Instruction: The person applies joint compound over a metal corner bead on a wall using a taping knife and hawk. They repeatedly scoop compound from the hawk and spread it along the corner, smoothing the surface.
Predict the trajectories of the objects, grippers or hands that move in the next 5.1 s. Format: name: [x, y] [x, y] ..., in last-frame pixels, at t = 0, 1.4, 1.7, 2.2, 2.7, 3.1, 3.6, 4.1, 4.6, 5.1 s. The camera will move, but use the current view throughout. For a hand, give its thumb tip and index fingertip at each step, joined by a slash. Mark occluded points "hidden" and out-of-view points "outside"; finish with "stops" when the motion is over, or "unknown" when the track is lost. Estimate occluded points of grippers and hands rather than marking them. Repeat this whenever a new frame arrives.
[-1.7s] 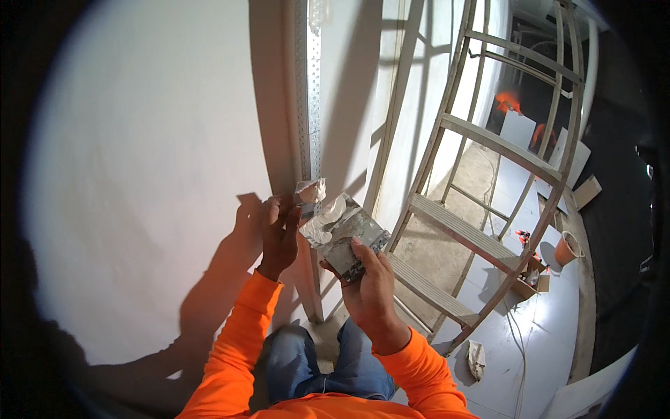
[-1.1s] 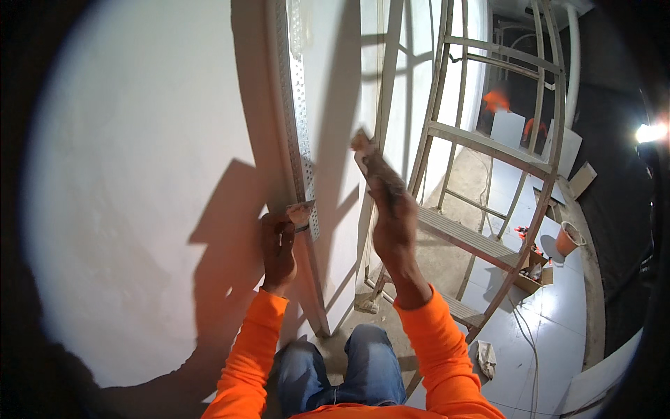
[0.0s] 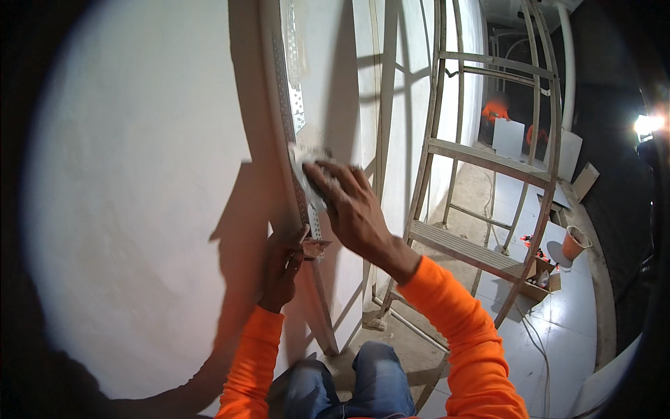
narrow metal scraper with black grip: [314, 248] [301, 253] [294, 258] [299, 253] [333, 286] [334, 289] [339, 303] [381, 320] [334, 293] [322, 294]
wide metal taping blade: [311, 176] [321, 182] [322, 220] [377, 227] [371, 242] [368, 279] [378, 251] [379, 269] [376, 301] [346, 313]
left hand: [297, 252]/[298, 247] [289, 257]/[290, 249] [287, 264]/[287, 249] [292, 262]/[290, 250] [319, 291]/[318, 280] [319, 293]/[321, 283] [321, 303]/[329, 294] [365, 321]/[372, 313] [320, 294]/[329, 287] [315, 312]/[308, 295]
right hand: [331, 191]/[313, 159] [337, 199]/[314, 172] [338, 238]/[317, 215] [380, 241]/[372, 228] [383, 256]/[375, 239] [366, 292]/[357, 275] [391, 254]/[380, 254] [373, 270]/[370, 281] [373, 287]/[371, 300] [359, 317]/[356, 315]

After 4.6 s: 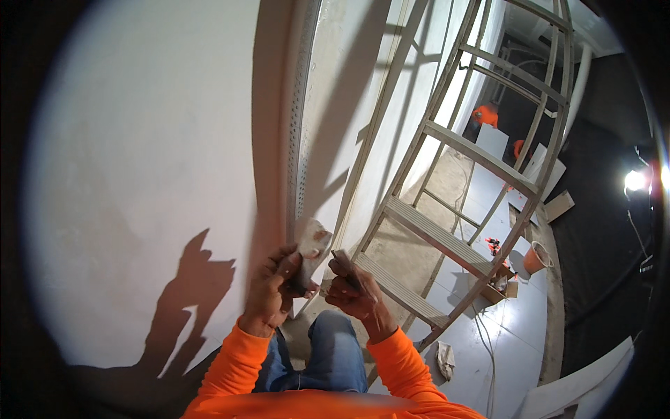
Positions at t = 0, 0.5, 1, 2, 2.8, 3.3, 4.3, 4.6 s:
narrow metal scraper with black grip: [309, 257] [293, 255] [271, 253] [272, 115] [269, 116] [271, 114] [272, 118] [263, 116]
wide metal taping blade: [349, 271] [315, 280] [360, 257] [304, 209] [297, 219] [295, 224] [302, 259] [321, 166]
left hand: [294, 256]/[304, 250] [283, 275]/[278, 255] [261, 263]/[259, 251] [260, 123]/[262, 114] [258, 127]/[262, 115] [266, 125]/[264, 120] [261, 130]/[264, 117] [253, 124]/[254, 111]
right hand: [348, 257]/[344, 270] [329, 286]/[325, 283] [372, 268]/[364, 261] [310, 223]/[307, 195] [298, 242]/[295, 216] [296, 251]/[294, 221] [314, 272]/[298, 249] [325, 201]/[327, 162]

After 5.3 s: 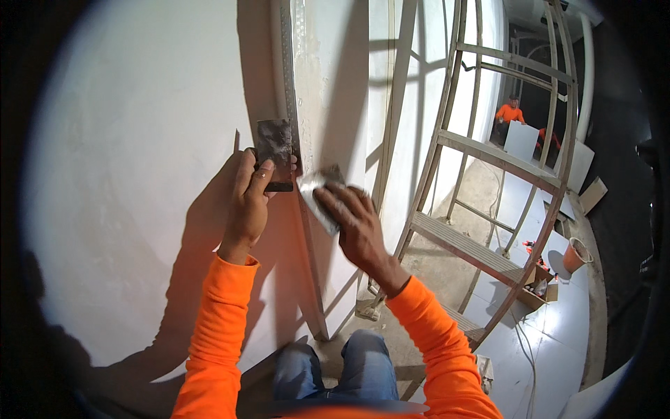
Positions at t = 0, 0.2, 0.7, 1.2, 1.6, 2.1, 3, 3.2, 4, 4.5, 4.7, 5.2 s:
narrow metal scraper with black grip: [275, 154] [274, 153] [271, 164] [273, 168] [276, 182] [277, 183] [293, 181] [291, 182] [316, 294] [296, 294] [342, 321] [325, 294]
wide metal taping blade: [325, 197] [324, 239] [333, 193] [324, 226] [325, 263] [331, 301] [342, 294] [345, 258] [358, 260] [367, 267] [365, 269] [376, 291]
left hand: [264, 162]/[255, 149] [261, 163]/[259, 152] [265, 175]/[259, 156] [265, 176]/[272, 159] [272, 190]/[273, 163] [273, 192]/[273, 162] [288, 196]/[289, 186] [286, 194]/[289, 189] [301, 298]/[317, 288] [282, 296]/[300, 288] [323, 317]/[343, 312] [312, 298]/[329, 294]
right hand: [339, 218]/[320, 191] [344, 241]/[324, 218] [346, 204]/[330, 175] [338, 243]/[319, 218] [337, 278]/[320, 260] [341, 314]/[326, 300] [345, 298]/[344, 292] [346, 267]/[346, 254] [365, 275]/[360, 256] [377, 266]/[368, 254] [361, 266]/[346, 261] [364, 276]/[351, 280]

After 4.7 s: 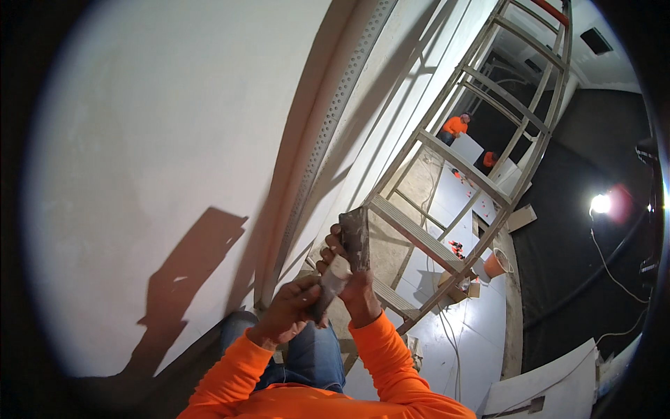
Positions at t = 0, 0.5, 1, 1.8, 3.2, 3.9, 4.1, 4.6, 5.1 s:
narrow metal scraper with black grip: [329, 289] [316, 260] [340, 275] [304, 280] [308, 286] [420, 232] [459, 160] [400, 33] [387, 72]
wide metal taping blade: [355, 239] [355, 261] [357, 280] [343, 236] [314, 275] [318, 282] [324, 259] [330, 242] [336, 235]
left hand: [311, 285]/[327, 280] [305, 264]/[318, 261] [322, 272]/[334, 270] [295, 283]/[301, 278] [297, 291]/[300, 289] [305, 273]/[297, 265] [312, 233]/[314, 234] [314, 202]/[331, 222] [314, 202]/[329, 221]
right hand: [351, 236]/[337, 229] [344, 245]/[331, 248] [340, 254]/[329, 260] [365, 240]/[360, 231] [317, 295]/[327, 289] [423, 244]/[423, 241] [464, 179]/[470, 172] [430, 57]/[392, 38] [417, 86]/[379, 68]

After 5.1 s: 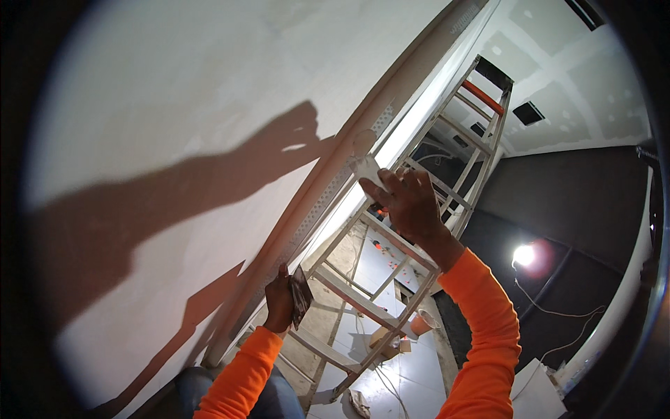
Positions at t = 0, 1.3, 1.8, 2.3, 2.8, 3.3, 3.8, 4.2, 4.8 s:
narrow metal scraper with black grip: [370, 175] [389, 154] [349, 156] [370, 138] [372, 118] [318, 210] [347, 187] [404, 125] [359, 176]
right hand: [387, 186]/[367, 172] [403, 165]/[385, 147] [361, 163]/[362, 154] [386, 141]/[378, 126] [382, 129]/[377, 114] [328, 226]/[323, 207] [359, 202]/[343, 195] [407, 140]/[399, 124] [375, 185]/[358, 169]

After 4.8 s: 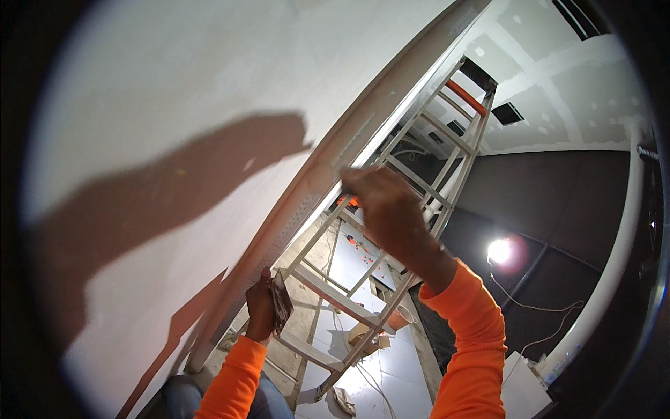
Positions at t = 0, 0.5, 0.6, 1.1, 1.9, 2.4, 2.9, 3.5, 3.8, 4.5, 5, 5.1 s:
narrow metal scraper with black grip: [347, 178] [352, 172] [355, 190] [318, 171] [321, 205] [338, 208] [313, 201] [306, 233] [303, 241] [265, 253] [289, 235] [297, 218]
wide metal taping blade: [280, 302] [280, 301] [281, 302] [281, 301] [283, 301] [282, 303] [281, 301] [279, 319] [273, 321] [266, 324] stops
left hand: [264, 267]/[277, 283] [264, 267]/[273, 282] [265, 267]/[273, 284] [263, 267]/[279, 283] [264, 267]/[274, 287] [262, 267]/[281, 284] [263, 266]/[277, 286] [259, 287]/[278, 303] [251, 291]/[273, 303] [250, 299]/[258, 302] [249, 300]/[259, 314] [246, 299]/[257, 316]
right hand: [363, 187]/[346, 171] [363, 192]/[344, 176] [367, 201]/[347, 184] [325, 187]/[323, 163] [330, 223]/[313, 202] [349, 220]/[331, 202] [317, 216]/[312, 192] [317, 246]/[298, 233] [309, 258]/[295, 243] [270, 270]/[271, 255] [301, 253]/[292, 226] [305, 234]/[300, 210]

